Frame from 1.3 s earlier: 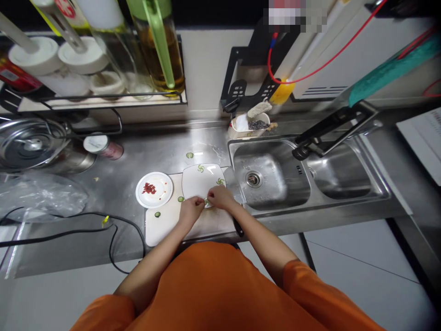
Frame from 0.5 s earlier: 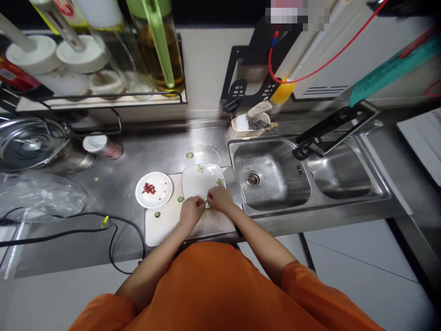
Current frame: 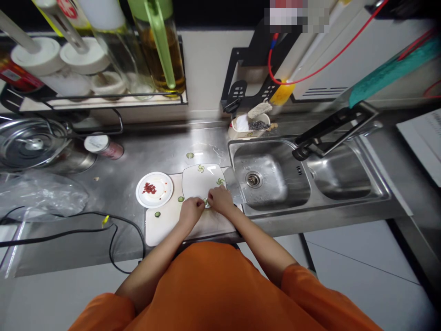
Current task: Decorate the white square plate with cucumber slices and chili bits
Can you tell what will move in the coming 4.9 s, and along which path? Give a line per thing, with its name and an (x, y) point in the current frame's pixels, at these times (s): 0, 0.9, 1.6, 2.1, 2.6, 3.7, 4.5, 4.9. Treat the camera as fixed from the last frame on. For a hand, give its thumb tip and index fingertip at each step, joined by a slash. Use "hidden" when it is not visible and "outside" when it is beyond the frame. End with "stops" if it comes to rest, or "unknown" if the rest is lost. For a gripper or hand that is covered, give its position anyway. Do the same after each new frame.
cucumber half-slice: (181, 199) (180, 198) (181, 198) (195, 199) (197, 198) (192, 191) (188, 189) (187, 186)
left hand: (202, 203)/(204, 206) (178, 201)/(179, 199) (180, 201)/(180, 202) (195, 200)/(193, 201) (194, 196)/(196, 197) (190, 194)/(191, 188) (187, 191)/(184, 187) (184, 189)/(184, 184)
right hand: (209, 197)/(210, 198) (216, 201)/(216, 203) (215, 203)/(214, 205) (197, 197)/(196, 198) (198, 194)/(198, 197) (193, 187)/(194, 190) (192, 186)/(193, 189) (192, 183)/(192, 186)

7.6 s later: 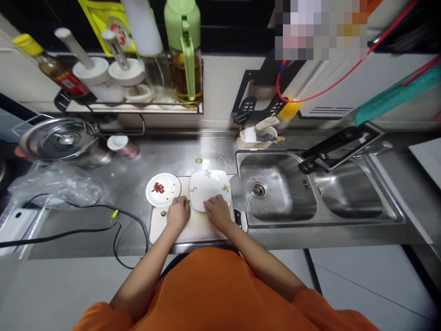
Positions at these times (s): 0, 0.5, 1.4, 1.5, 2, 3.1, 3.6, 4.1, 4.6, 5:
cucumber half-slice: (189, 201) (197, 205) (198, 197) (197, 196) (193, 189) stops
left hand: (185, 203)/(187, 201) (196, 206)/(196, 205) (198, 197)/(196, 195) (197, 196)/(196, 194) (191, 187)/(192, 186) (192, 187)/(194, 187) (191, 187)/(193, 188) (191, 186)/(192, 188) (161, 196)/(162, 196) (163, 192)/(162, 192)
right hand: (206, 206)/(204, 205) (201, 203)/(198, 204) (202, 197)/(201, 200) (201, 196)/(200, 199) (198, 189)/(197, 192) (199, 190)/(197, 192) (198, 190)/(197, 191) (201, 190)/(198, 193) (209, 204)/(207, 208) (208, 206)/(207, 209)

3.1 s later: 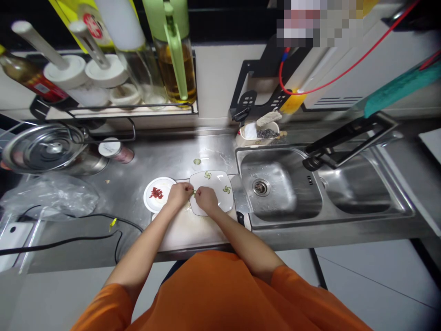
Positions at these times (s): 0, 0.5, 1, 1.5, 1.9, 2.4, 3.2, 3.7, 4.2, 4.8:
red chili bit: hidden hidden hidden hidden (159, 197) (178, 197) (193, 197) (193, 192) stops
left hand: (191, 191)/(193, 190) (191, 190)/(193, 192) (190, 190)/(192, 192) (160, 202)/(161, 201) (161, 198)/(161, 197) (178, 197)/(178, 197) (193, 197)/(195, 198) (190, 194)/(191, 191) (191, 194)/(194, 192) (192, 194)/(195, 193)
right hand: (199, 193)/(197, 195) (198, 193)/(197, 194) (201, 193)/(199, 196) (210, 208)/(208, 211) (209, 209)/(208, 213) (203, 204)/(202, 208) (197, 196)/(195, 198) (196, 193)/(195, 196) stops

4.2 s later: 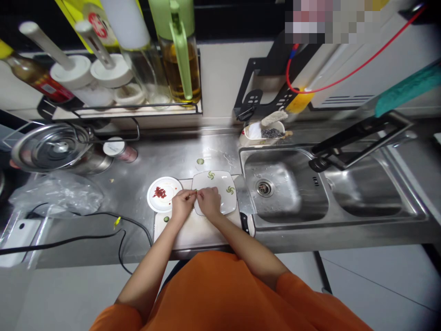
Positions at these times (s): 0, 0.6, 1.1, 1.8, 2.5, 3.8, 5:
red chili bit: hidden hidden hidden hidden (163, 197) (206, 180) (213, 177)
left hand: (194, 194)/(197, 192) (195, 194)/(198, 193) (193, 195)/(197, 193) (194, 194)/(197, 192) (165, 199)/(165, 198) (203, 181)/(204, 181) (210, 176)/(211, 177)
right hand: (199, 193)/(199, 196) (199, 193)/(199, 196) (201, 194)/(200, 196) (201, 194)/(200, 196) (208, 199)/(206, 201) (218, 186)/(216, 186) (216, 178)/(212, 175)

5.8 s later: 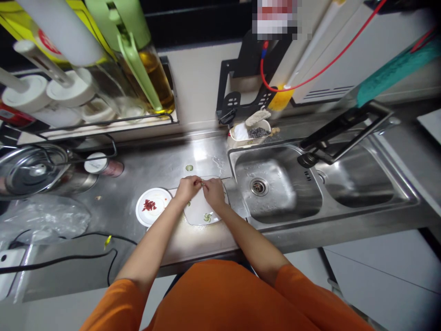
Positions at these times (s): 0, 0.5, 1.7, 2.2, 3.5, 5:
red chili bit: hidden hidden (153, 208) (159, 210) (222, 197) (222, 195)
left hand: (199, 183)/(201, 182) (199, 182)/(201, 181) (151, 210)/(151, 209) (159, 212)/(159, 211) (220, 199)/(222, 199) (220, 196)/(222, 195)
right hand: (205, 185)/(202, 182) (205, 184)/(202, 182) (205, 207)/(201, 205) (209, 210)/(206, 209) (226, 198)/(224, 198) (224, 196)/(225, 198)

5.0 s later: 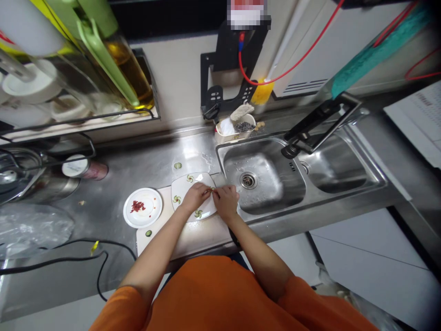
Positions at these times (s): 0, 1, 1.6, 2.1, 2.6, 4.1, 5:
red chili bit: hidden hidden hidden (143, 206) (162, 207) (199, 214) (198, 214)
left hand: (210, 191)/(212, 190) (208, 191)/(209, 188) (144, 213)/(143, 212) (142, 210)/(143, 207) (160, 212)/(162, 210) (195, 215)/(197, 215) (195, 215)/(197, 216)
right hand: (214, 191)/(214, 193) (216, 191)/(216, 193) (202, 207)/(203, 209) (200, 210)/(201, 212) (208, 207)/(208, 207) (201, 211)/(201, 214) (202, 211)/(202, 214)

